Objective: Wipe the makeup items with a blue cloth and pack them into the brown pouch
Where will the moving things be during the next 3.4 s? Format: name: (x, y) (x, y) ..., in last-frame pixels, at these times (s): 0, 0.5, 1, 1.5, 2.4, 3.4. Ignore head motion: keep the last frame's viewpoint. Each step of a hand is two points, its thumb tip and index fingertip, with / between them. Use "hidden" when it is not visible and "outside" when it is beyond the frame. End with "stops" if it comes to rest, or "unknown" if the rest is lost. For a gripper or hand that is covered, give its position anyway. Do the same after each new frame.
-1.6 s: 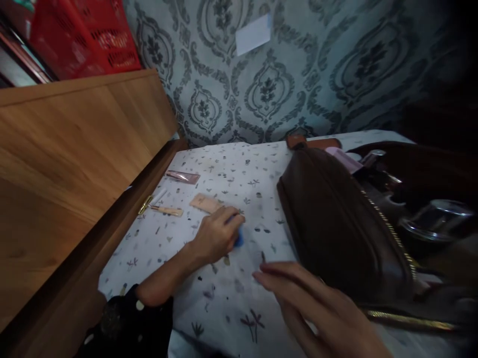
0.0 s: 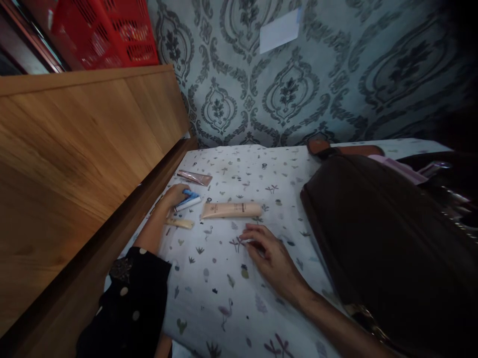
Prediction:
blue cloth: (187, 197) (188, 210) (230, 238) (246, 245) (241, 249) (232, 237)
small white cosmetic tube: (189, 204) (197, 205) (250, 234) (263, 239) (268, 238) (257, 242)
left hand: (191, 193)/(190, 189) (188, 211)/(192, 205) (229, 234)/(237, 226) (250, 245)/(252, 233) (246, 237)/(237, 250) (235, 226)/(238, 229)
right hand: (249, 243)/(238, 241) (239, 244)/(228, 233) (249, 238)/(244, 227) (257, 238)/(268, 242) (257, 238)/(255, 240) (256, 242)/(260, 247)

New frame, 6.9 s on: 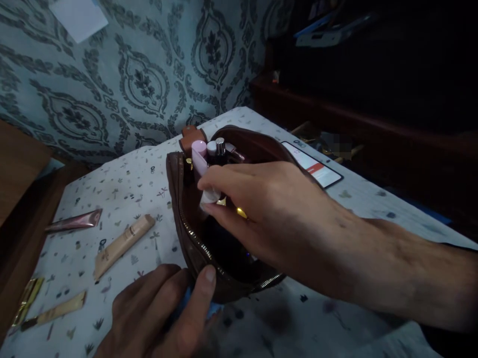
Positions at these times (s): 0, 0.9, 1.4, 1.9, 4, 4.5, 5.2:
blue cloth: (196, 306) (187, 305) (172, 304) (110, 249) hidden hidden (142, 306)
small white cosmetic tube: (209, 198) (202, 214) (202, 214) (202, 214) (202, 214) (202, 214) hidden
shiny gold lipstick: (27, 301) (27, 301) (27, 301) (27, 301) (149, 298) (143, 313) (174, 312)
left hand: (196, 299)/(213, 269) (203, 299)/(214, 270) (190, 299)/(193, 273) (97, 251)/(106, 237) unknown
right hand: (208, 202)/(208, 208) (235, 219)/(209, 217) unknown

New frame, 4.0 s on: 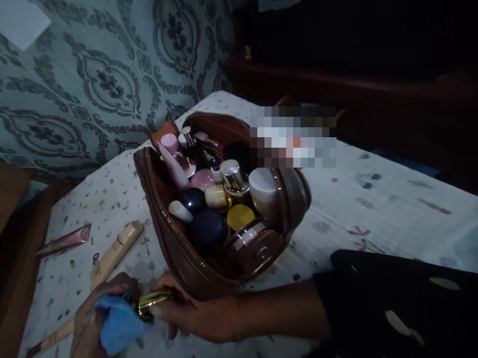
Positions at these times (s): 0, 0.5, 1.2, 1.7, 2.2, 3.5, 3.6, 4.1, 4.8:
blue cloth: hidden hidden (130, 316) (128, 337) (129, 315) (128, 285) (127, 286) (141, 312) (113, 339)
shiny gold lipstick: (152, 302) (147, 318) (176, 311) (181, 303) (175, 297) (165, 281) (165, 280) (176, 263) (153, 288)
right hand: (145, 310)/(151, 315) (144, 316)/(163, 330) (141, 317)/(157, 322) (128, 342)/(152, 344) (119, 357)/(148, 329) (143, 315)/(140, 306) (144, 312)/(141, 304) (131, 318)/(153, 298) (132, 340)/(151, 323)

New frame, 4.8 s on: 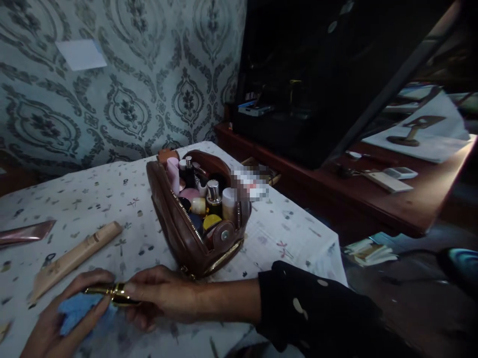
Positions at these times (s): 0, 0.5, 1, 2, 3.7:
blue cloth: (84, 312) (90, 306) (87, 310) (79, 308) (173, 320)
shiny gold lipstick: (112, 293) (128, 285) (113, 282) (119, 288) (227, 309)
left hand: (104, 289)/(105, 283) (110, 286)/(110, 283) (106, 294)/(106, 271) (97, 289)/(102, 278) (194, 302)/(203, 287)
right hand: (123, 290)/(121, 305) (115, 305)/(117, 287) (119, 277)/(129, 284) (103, 307)/(121, 292) outside/(229, 291)

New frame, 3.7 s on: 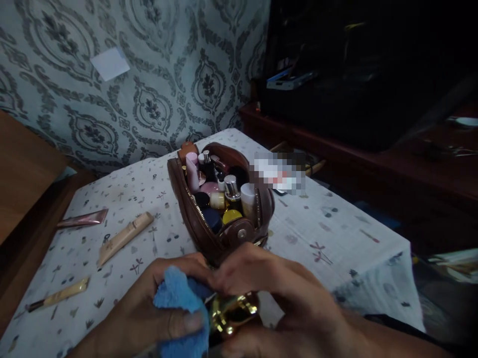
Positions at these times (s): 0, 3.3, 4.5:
blue cloth: (181, 310) (207, 281) (210, 282)
shiny gold lipstick: (232, 313) (213, 230) (213, 230)
left hand: (198, 300)/(214, 285) (200, 266)/(210, 246) (199, 274)/(213, 250)
right hand: outside/(227, 300) (215, 214)/(206, 213) (219, 200)/(197, 196)

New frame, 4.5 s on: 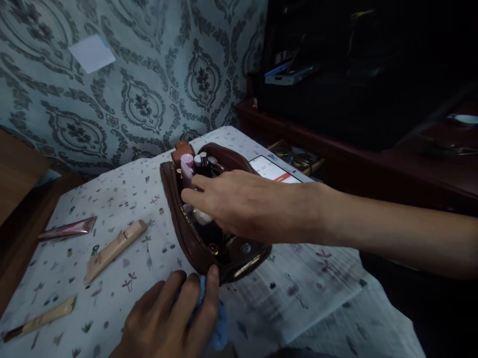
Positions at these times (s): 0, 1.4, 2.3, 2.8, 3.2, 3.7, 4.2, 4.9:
blue cloth: (213, 316) (215, 322) (73, 288) (43, 332) (102, 321) (112, 273) (127, 292) (107, 291)
slim cream tube with metallic cap: (41, 319) (41, 319) (41, 319) (76, 297) (125, 272) (144, 266) (140, 253) (136, 255)
left hand: (199, 307)/(214, 272) (195, 301)/(216, 270) (65, 297)/(75, 275) (39, 335)/(56, 313) (113, 290)/(115, 277) (109, 252)/(109, 264) (125, 270)/(135, 257) (107, 267)/(121, 253)
right hand: (219, 211)/(193, 206) (205, 233)/(206, 237) unknown

